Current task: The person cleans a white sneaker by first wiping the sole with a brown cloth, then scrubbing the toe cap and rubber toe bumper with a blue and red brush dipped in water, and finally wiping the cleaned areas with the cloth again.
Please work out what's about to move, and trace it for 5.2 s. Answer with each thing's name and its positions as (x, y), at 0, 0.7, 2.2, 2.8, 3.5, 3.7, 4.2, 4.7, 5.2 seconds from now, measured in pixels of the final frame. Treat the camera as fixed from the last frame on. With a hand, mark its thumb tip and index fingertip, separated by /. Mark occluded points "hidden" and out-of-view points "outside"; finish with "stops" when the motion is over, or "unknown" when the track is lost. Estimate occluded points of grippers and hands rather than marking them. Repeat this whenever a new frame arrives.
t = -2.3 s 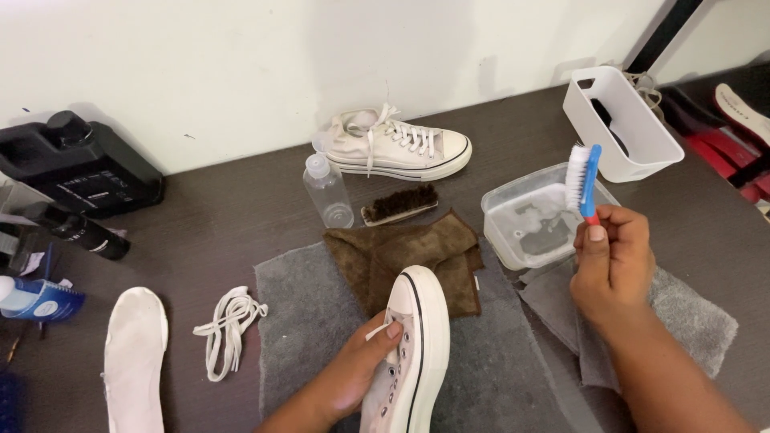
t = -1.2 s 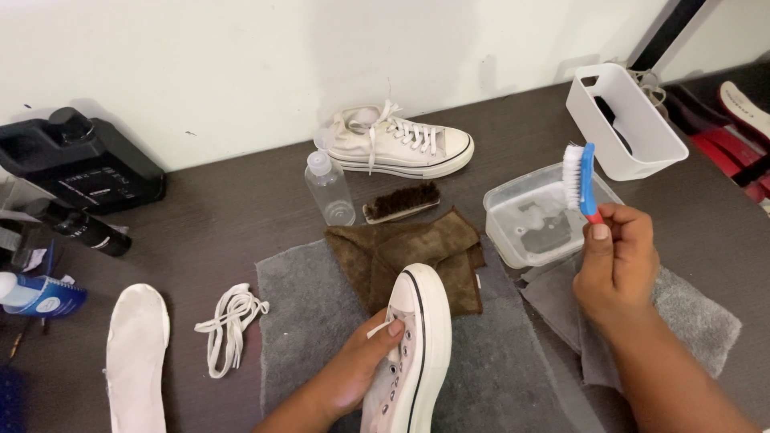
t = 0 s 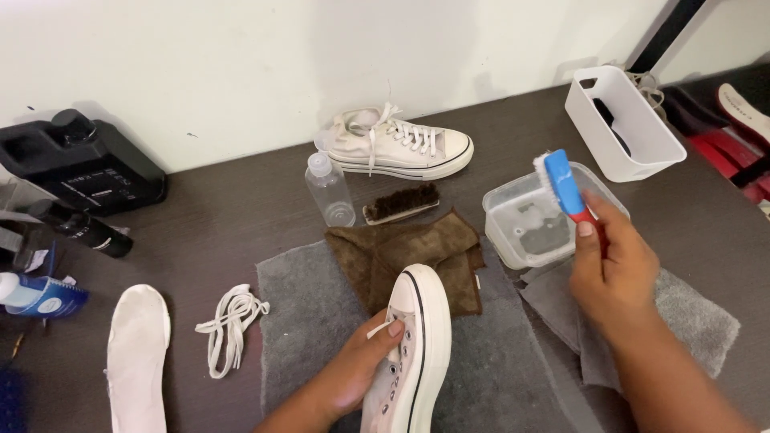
right hand: (588, 226)/(597, 191) (590, 225)/(591, 189) (578, 230)/(589, 193) (592, 226)/(633, 182) (597, 227)/(598, 201) (599, 225)/(611, 191) (599, 226)/(619, 185) (591, 230)/(592, 198) (600, 229)/(606, 199)

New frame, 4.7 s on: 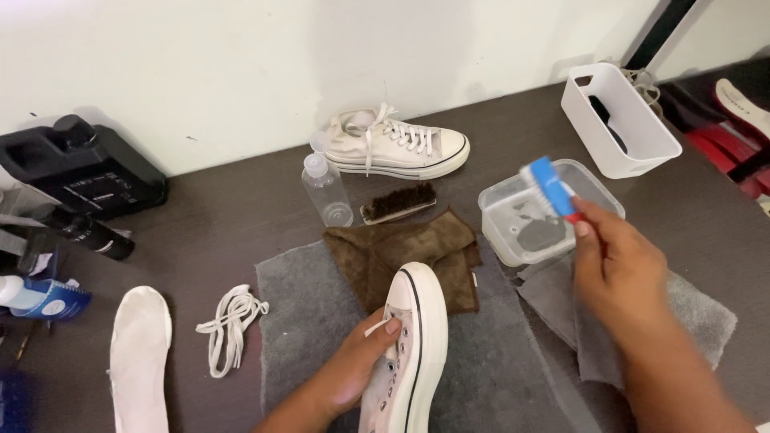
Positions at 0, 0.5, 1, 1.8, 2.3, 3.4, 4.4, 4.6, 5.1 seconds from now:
blue and red scrub brush: (563, 204) (575, 205) (578, 203) (580, 203) (596, 195) (588, 195) (609, 203) (576, 205) (595, 206)
right hand: (587, 226)/(588, 195) (595, 225)/(600, 195) (597, 228)/(606, 193) (603, 225)/(607, 194) (619, 219)/(618, 187) (605, 223)/(601, 189) (624, 228)/(622, 193) (599, 228)/(589, 203) (598, 231)/(626, 207)

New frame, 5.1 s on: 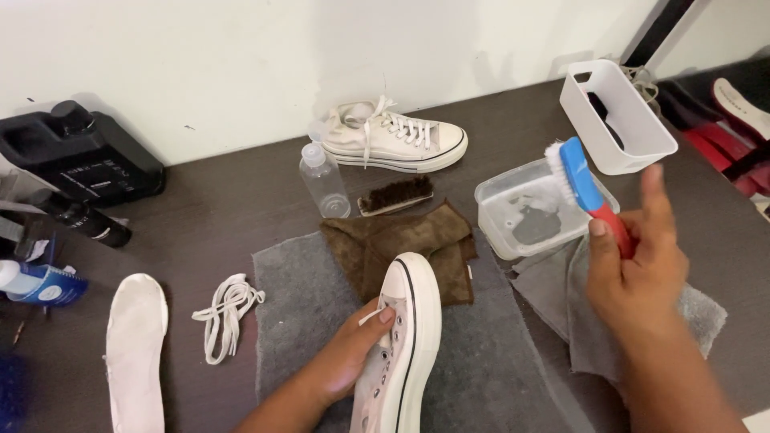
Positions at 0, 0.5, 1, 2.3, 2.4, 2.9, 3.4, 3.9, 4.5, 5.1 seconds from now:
white sneaker without laces: (399, 349) (399, 348) (398, 349) (373, 399) (377, 402) (393, 411) (397, 416) (395, 415) (391, 412) (384, 408)
blue and red scrub brush: (591, 198) (557, 204) (541, 214) (507, 270) (520, 284) (488, 382) (499, 357) (490, 382) (498, 335) (482, 366)
left hand: (393, 310)/(418, 309) (391, 312)/(417, 307) (393, 311)/(416, 307) (406, 348)/(413, 354) (411, 356)/(412, 357) (438, 393)/(408, 381) (439, 395)/(407, 383) (437, 402)/(410, 385) (434, 392)/(414, 382) (424, 378)/(415, 373)
right hand: (594, 224)/(622, 200) (570, 228)/(578, 197) (568, 231)/(565, 200) (529, 281)/(519, 260) (542, 287)/(529, 273) (476, 359)/(501, 347) (486, 326)/(505, 326) (485, 330)/(499, 340) (498, 291)/(512, 304) (485, 340)/(500, 340)

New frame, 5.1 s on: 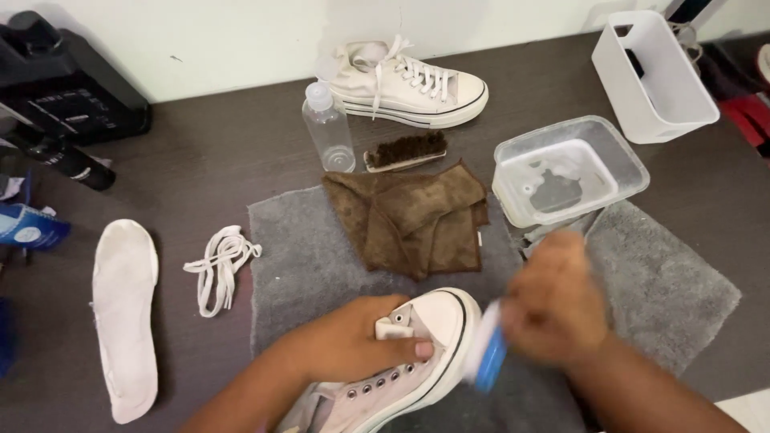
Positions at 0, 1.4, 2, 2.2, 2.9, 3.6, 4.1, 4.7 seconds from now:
blue and red scrub brush: (493, 340) (492, 325) (464, 392) (488, 334) (457, 381) (457, 386) (500, 304) (460, 365)
right hand: (499, 314)/(514, 315) (503, 298)/(506, 297) (463, 345)/(481, 350) (490, 289)/(503, 305) (467, 333)/(484, 338) (475, 335)/(483, 340) (509, 274)/(526, 297) (470, 341)/(485, 342)

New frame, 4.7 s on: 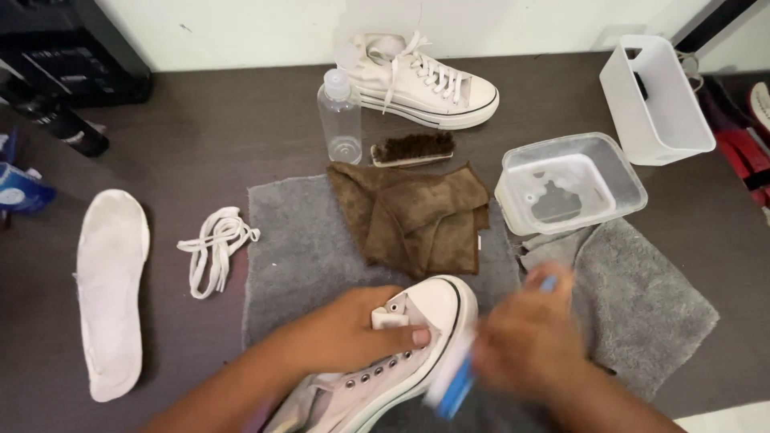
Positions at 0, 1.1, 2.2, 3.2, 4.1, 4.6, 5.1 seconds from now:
white sneaker without laces: (379, 367) (386, 375) (385, 383) (383, 376) (384, 372) (383, 366) (388, 366)
blue and red scrub brush: (460, 370) (502, 319) (478, 355) (490, 352) (503, 319) (453, 382) (480, 349)
left hand: (428, 340)/(418, 332) (432, 348)/(415, 339) (435, 362)/(411, 347) (431, 358)/(413, 346) (430, 347)/(414, 340) (429, 344)/(407, 336) (433, 337)/(423, 328)
right hand: (472, 348)/(486, 349) (508, 288)/(526, 308) (490, 302)/(503, 318) (502, 308)/(514, 319) (518, 292)/(523, 306) (487, 342)/(486, 342) (492, 324)/(500, 326)

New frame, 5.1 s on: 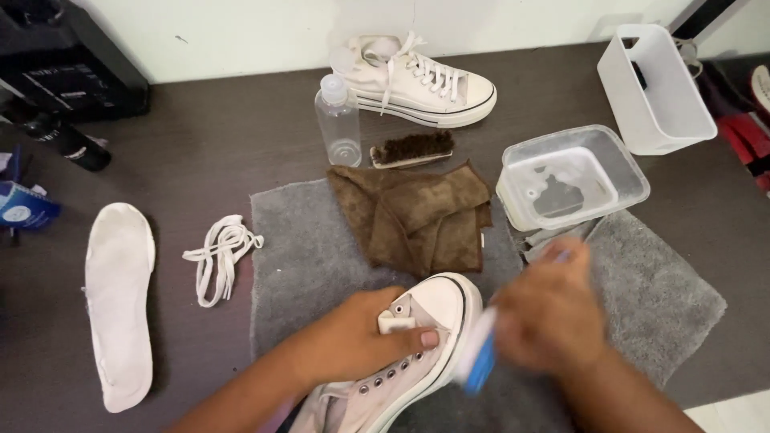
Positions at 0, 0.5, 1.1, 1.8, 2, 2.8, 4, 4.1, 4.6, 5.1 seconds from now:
blue and red scrub brush: (484, 346) (468, 364) (501, 315) (491, 339) (501, 318) (475, 374) (507, 305) (470, 375) (503, 327) (492, 378)
left hand: (436, 337)/(426, 327) (438, 337)/(426, 329) (439, 347)/(417, 338) (441, 349)/(414, 340) (442, 349)/(414, 341) (438, 353)/(414, 340) (435, 348)/(419, 336) (434, 351)/(416, 338) (433, 349)/(423, 339) (433, 359)/(409, 344)
right hand: (495, 321)/(503, 323) (493, 326)/(489, 330) (509, 283)/(521, 302) (502, 290)/(513, 310) (502, 279)/(512, 300) (492, 318)/(502, 324) (514, 266)/(530, 293) (491, 324)/(502, 334) (510, 289)/(521, 308) (493, 320)/(503, 323)

